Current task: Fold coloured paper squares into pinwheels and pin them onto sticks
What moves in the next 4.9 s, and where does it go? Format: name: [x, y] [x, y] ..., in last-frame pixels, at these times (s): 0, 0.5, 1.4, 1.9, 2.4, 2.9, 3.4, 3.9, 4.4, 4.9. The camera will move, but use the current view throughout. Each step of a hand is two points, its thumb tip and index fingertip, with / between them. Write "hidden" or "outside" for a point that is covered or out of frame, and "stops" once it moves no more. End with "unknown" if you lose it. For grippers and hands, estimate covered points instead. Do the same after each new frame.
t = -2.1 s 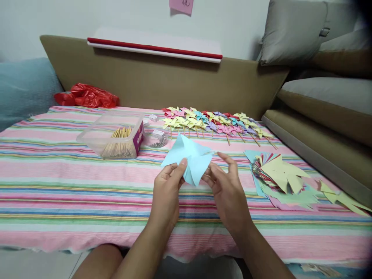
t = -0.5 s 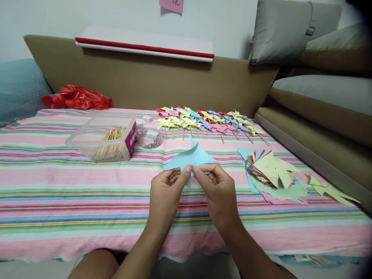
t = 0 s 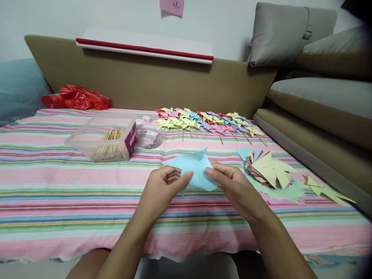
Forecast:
light blue paper pinwheel: [193, 169] [196, 178] [184, 159] [178, 158] [186, 161] [188, 161] [190, 162] [186, 163] [196, 175] [202, 161]
left hand: [195, 172]/[185, 183] [195, 183]/[187, 189] [181, 161]/[181, 166] [177, 159]/[174, 166] [187, 164]/[182, 171] [191, 165]/[186, 173] [192, 167]/[186, 175] [185, 164]/[181, 174] [195, 176]/[191, 187] [199, 174]/[196, 167]
right hand: [209, 167]/[200, 171] [195, 180]/[196, 182] [200, 165]/[203, 154] [187, 176]/[183, 174] [193, 167]/[194, 171] [192, 167]/[196, 172] [192, 167]/[197, 173] [216, 155]/[212, 156] [196, 176]/[193, 176] [204, 161]/[202, 163]

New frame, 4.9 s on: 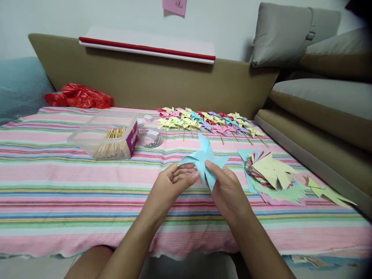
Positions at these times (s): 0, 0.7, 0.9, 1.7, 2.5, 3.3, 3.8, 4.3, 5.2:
light blue paper pinwheel: [203, 160] [194, 164] [192, 164] [193, 167] [192, 171] [184, 162] [188, 161] [190, 161] [183, 161]
left hand: [200, 173]/[197, 166] [193, 166]/[189, 177] [189, 165]/[185, 176] [191, 170]/[189, 178] [195, 171]/[190, 179] [187, 163]/[182, 171] [192, 166]/[186, 174] [194, 168]/[188, 175] [186, 162]/[183, 168]
right hand: [205, 160]/[203, 162] [192, 166]/[190, 165] [199, 164]/[203, 159] [198, 171]/[198, 158] [200, 168]/[195, 163] [193, 174]/[190, 175] [198, 169]/[197, 169] [197, 169]/[196, 171] [188, 175]/[191, 173]

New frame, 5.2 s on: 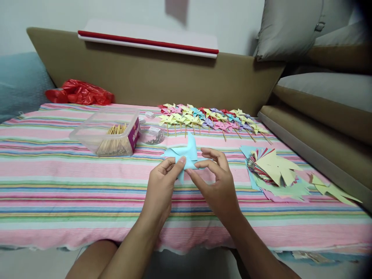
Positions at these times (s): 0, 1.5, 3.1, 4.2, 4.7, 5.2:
light blue paper pinwheel: [185, 157] [56, 141] [54, 149] [61, 147] [63, 146] [130, 140]
left hand: [188, 158]/[185, 164] [58, 143]/[59, 144] [49, 150]/[61, 157] [55, 150]/[68, 158] [60, 147]/[71, 149] [133, 141]/[131, 143]
right hand: [190, 171]/[193, 169] [155, 128]/[152, 126] [148, 141]/[150, 140] [141, 135]/[144, 130] [166, 139]/[170, 143] [210, 172]/[209, 164]

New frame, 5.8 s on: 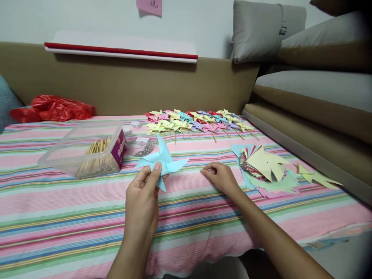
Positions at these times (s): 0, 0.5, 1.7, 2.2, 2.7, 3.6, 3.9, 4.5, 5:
light blue paper pinwheel: [162, 162] [157, 164] [155, 164] [185, 174] [189, 176] [189, 176] [191, 177] [194, 177] [194, 181]
small metal pin: [202, 169] [204, 171] [211, 175] [189, 182] [192, 182] [193, 181] [195, 181] [195, 181] hidden
left hand: [161, 163]/[162, 166] [159, 165]/[158, 166] [155, 166]/[156, 170] [185, 179]/[181, 190] [189, 180]/[182, 194] [191, 182]/[184, 197] [194, 184]/[191, 191] [193, 184]/[191, 189] [191, 185]/[193, 184]
right hand: [203, 170]/[203, 173] [210, 171]/[205, 172] [212, 177]/[207, 177] [194, 185]/[191, 186] [197, 183]/[194, 185] [198, 182]/[195, 185] [197, 180]/[197, 184] [197, 181]/[196, 174] [196, 181]/[193, 178]

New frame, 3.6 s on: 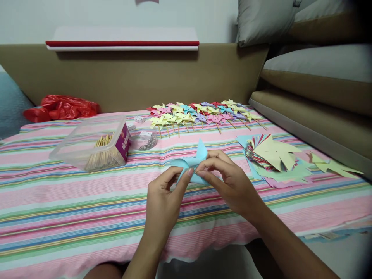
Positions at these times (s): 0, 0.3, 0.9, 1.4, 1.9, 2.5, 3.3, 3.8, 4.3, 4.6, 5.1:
light blue paper pinwheel: [191, 165] [194, 166] [196, 166] [196, 170] [195, 169] [198, 166] [213, 154] [211, 154] [242, 138] [241, 157] [250, 179]
small metal pin: [195, 170] [198, 170] [197, 170] hidden hidden hidden [214, 154] [212, 154] hidden hidden hidden
wooden stick: hidden hidden hidden hidden hidden hidden hidden hidden [212, 163] [207, 162] [228, 174]
left hand: [193, 171]/[186, 186] [196, 173]/[193, 180] [196, 173]/[194, 179] [193, 174]/[196, 173] [190, 172]/[186, 181] [189, 169]/[185, 169] unknown
right hand: [200, 171]/[197, 174] [200, 169]/[199, 173] [199, 170]/[198, 163] [198, 170]/[195, 167] [194, 173]/[193, 169] [198, 165]/[196, 164] [213, 159]/[215, 153] [216, 151]/[211, 154] [242, 137]/[238, 141] [245, 153]/[241, 152] [253, 158]/[255, 169]

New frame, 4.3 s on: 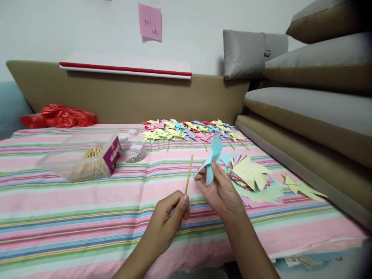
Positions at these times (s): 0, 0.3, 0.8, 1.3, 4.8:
light blue paper pinwheel: [212, 160] [205, 178] [207, 198] [206, 198] hidden
wooden stick: [188, 181] [182, 180] [197, 193] [201, 193] hidden
left hand: [187, 197]/[187, 216] [179, 200]/[180, 211] [177, 216]/[185, 219] [178, 217]/[186, 219] unknown
right hand: [211, 160]/[209, 163] [207, 175]/[207, 173] [208, 180]/[214, 189] [210, 181]/[212, 189] [242, 174]/[242, 168]

